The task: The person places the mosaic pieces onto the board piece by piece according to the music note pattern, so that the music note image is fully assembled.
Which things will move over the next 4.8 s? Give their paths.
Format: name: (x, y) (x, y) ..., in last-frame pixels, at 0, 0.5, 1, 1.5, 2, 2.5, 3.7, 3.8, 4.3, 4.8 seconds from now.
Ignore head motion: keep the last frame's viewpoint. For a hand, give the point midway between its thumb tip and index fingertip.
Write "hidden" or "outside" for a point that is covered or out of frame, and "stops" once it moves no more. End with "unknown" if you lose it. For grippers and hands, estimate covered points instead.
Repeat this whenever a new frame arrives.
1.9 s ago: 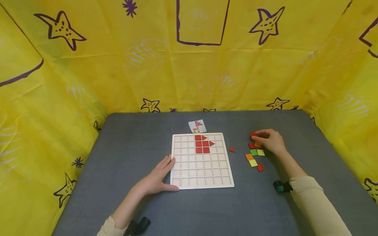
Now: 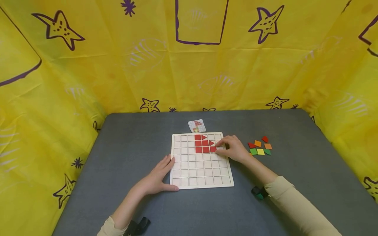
red triangle tile: (232, 150) (232, 150) (232, 150) (232, 149) (231, 148) (221, 148) stops
right hand: (214, 150) (233, 146) (241, 148) (233, 150) (231, 150) (222, 150) (227, 148) (232, 146) (258, 144) (261, 144)

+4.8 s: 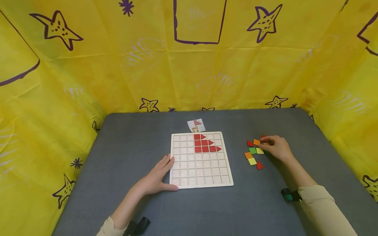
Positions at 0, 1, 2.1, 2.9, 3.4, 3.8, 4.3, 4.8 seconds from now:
orange square tile: (256, 142) (226, 146) (200, 156) stops
right hand: (260, 144) (228, 149) (200, 158) (208, 155) (236, 152) (252, 150) (254, 151) (249, 151)

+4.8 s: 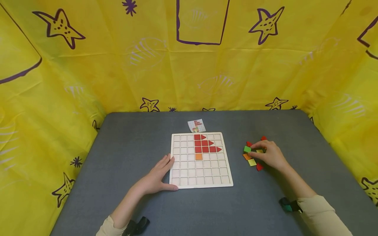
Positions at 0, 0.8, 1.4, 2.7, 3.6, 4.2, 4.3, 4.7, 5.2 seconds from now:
green square tile: (247, 149) (209, 160) (200, 164) stops
orange square tile: (247, 156) (247, 156) (247, 156) (247, 156) (246, 156) (237, 155) (233, 156) (214, 164) (201, 172)
right hand: (249, 152) (209, 162) (201, 166) (250, 154) (248, 159) (238, 158) (234, 159) (215, 166) (202, 174)

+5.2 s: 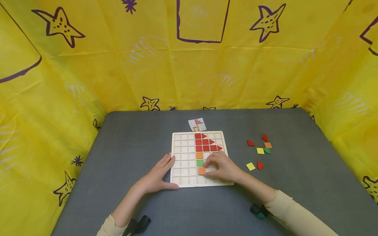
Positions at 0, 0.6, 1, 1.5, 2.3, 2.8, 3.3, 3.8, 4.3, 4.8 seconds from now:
red quarter-circle tile: (260, 166) (260, 166) (260, 166) (260, 166) (260, 166) (260, 165) (258, 163) (255, 160) (252, 159) (231, 161)
right hand: (203, 173) (203, 171) (220, 164) (244, 157) (258, 157) (260, 163) (259, 166) (256, 161) (253, 161) (231, 164)

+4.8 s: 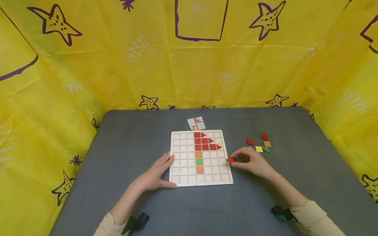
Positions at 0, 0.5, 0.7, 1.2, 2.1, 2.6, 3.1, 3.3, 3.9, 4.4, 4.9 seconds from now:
red quarter-circle tile: (230, 160) (206, 177) (202, 178) stops
yellow square tile: (259, 149) (259, 149) (259, 149) (259, 149) (259, 149) (259, 149) (259, 149) (259, 149) (257, 149) (236, 150) (208, 160)
right hand: (230, 163) (205, 179) (201, 180) (200, 179) (203, 175) (228, 165) (255, 152) (259, 151) (259, 151) (238, 152) (208, 162)

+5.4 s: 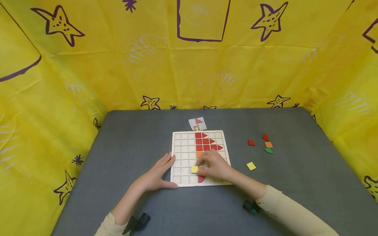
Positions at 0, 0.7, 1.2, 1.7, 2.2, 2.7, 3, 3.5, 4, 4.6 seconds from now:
yellow square tile: (251, 166) (251, 166) (251, 166) (251, 166) (251, 166) (248, 165) (241, 164) (214, 169) (196, 177) (193, 178)
right hand: (195, 172) (197, 172) (223, 164) (246, 164) (252, 168) (250, 168) (241, 167) (215, 171) (196, 180) (194, 181)

